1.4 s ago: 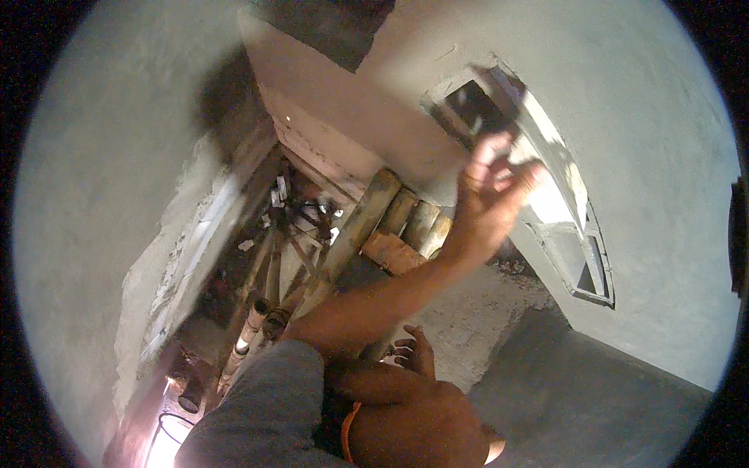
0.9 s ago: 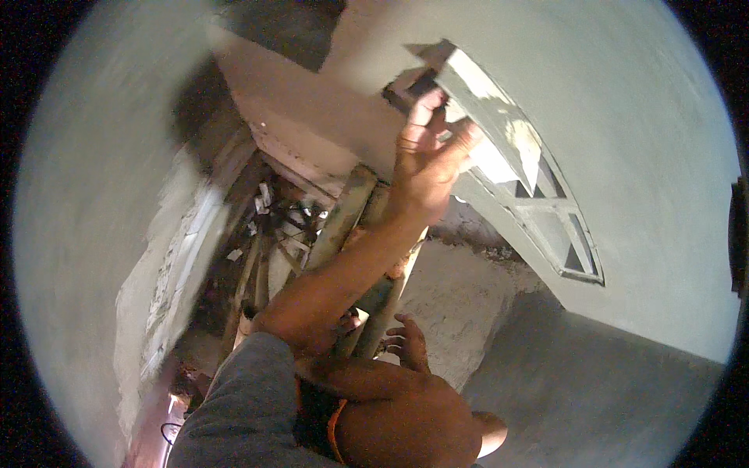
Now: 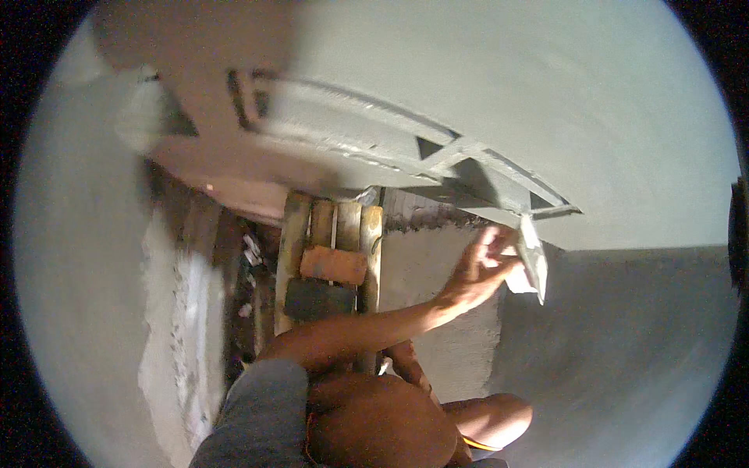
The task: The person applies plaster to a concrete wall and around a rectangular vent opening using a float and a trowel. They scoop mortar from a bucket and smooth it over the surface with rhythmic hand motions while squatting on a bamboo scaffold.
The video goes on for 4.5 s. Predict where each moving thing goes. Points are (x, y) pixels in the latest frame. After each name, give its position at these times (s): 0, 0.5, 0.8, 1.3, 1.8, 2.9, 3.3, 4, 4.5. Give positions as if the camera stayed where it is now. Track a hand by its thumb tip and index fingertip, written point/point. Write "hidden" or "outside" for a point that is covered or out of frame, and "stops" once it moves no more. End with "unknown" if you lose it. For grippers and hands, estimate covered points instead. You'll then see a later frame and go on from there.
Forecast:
white plastering float: (529, 259) (379, 244) (392, 243) (518, 158) (568, 138) (566, 437) outside outside outside
left hand: (513, 260)/(508, 233) (376, 247)/(358, 240) (385, 255)/(372, 243) (329, 436)/(304, 338) (345, 413)/(321, 337) (449, 360)/(459, 330) (491, 392)/(504, 356) outside/(494, 460) outside/(487, 455)
right hand: (383, 330)/(382, 328) (379, 277)/(399, 255) (387, 272)/(409, 252) (495, 160)/(507, 166) (533, 166)/(552, 168) (618, 279)/(635, 292) outside outside outside

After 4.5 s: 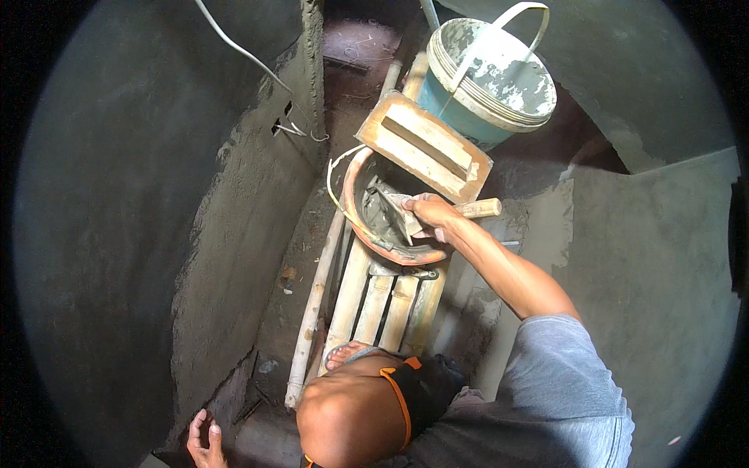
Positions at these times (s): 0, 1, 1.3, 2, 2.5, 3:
white plastering float: (400, 215) (386, 210) (386, 206) (269, 278) outside outside
left hand: (215, 425)/(206, 412) (206, 450)/(196, 439) (211, 447)/(199, 435) outside outside outside
right hand: (401, 203)/(402, 208) (390, 203)/(384, 204) (404, 200)/(398, 200) (279, 244)/(269, 258) (232, 465)/(236, 464) outside

